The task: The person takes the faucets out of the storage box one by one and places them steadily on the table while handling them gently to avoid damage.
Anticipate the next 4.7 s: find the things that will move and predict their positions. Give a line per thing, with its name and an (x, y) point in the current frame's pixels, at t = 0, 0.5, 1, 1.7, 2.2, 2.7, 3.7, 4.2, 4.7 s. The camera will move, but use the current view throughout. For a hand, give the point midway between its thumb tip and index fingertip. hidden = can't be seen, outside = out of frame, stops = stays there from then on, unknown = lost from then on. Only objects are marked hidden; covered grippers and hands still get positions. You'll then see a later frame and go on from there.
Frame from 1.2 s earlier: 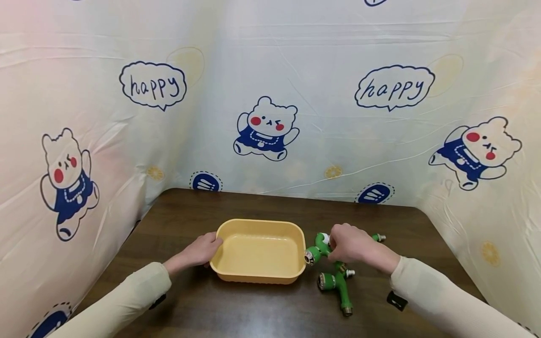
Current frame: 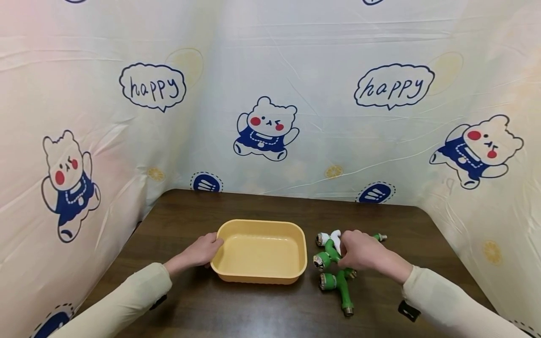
green faucet with chrome-capped knob: (334, 256) (338, 261) (341, 264) (346, 269) (349, 270) (355, 271) (371, 275) (377, 277) (383, 282)
right hand: (338, 266) (343, 268) (347, 270) (351, 275) (355, 279) (360, 282) (374, 287) (380, 291) (385, 297)

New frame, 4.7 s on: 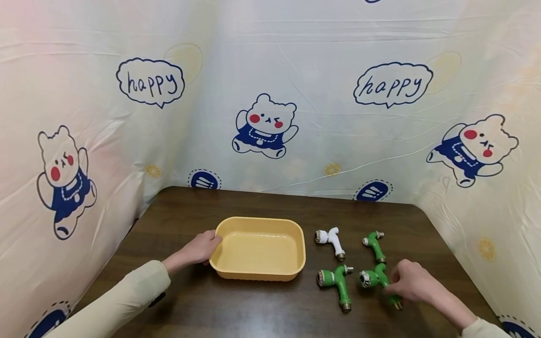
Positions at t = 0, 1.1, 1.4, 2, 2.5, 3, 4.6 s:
green faucet with chrome-capped knob: (381, 279) (393, 283) stops
right hand: (383, 293) (395, 298) (395, 296) (395, 295) (394, 295) (394, 296) (393, 284)

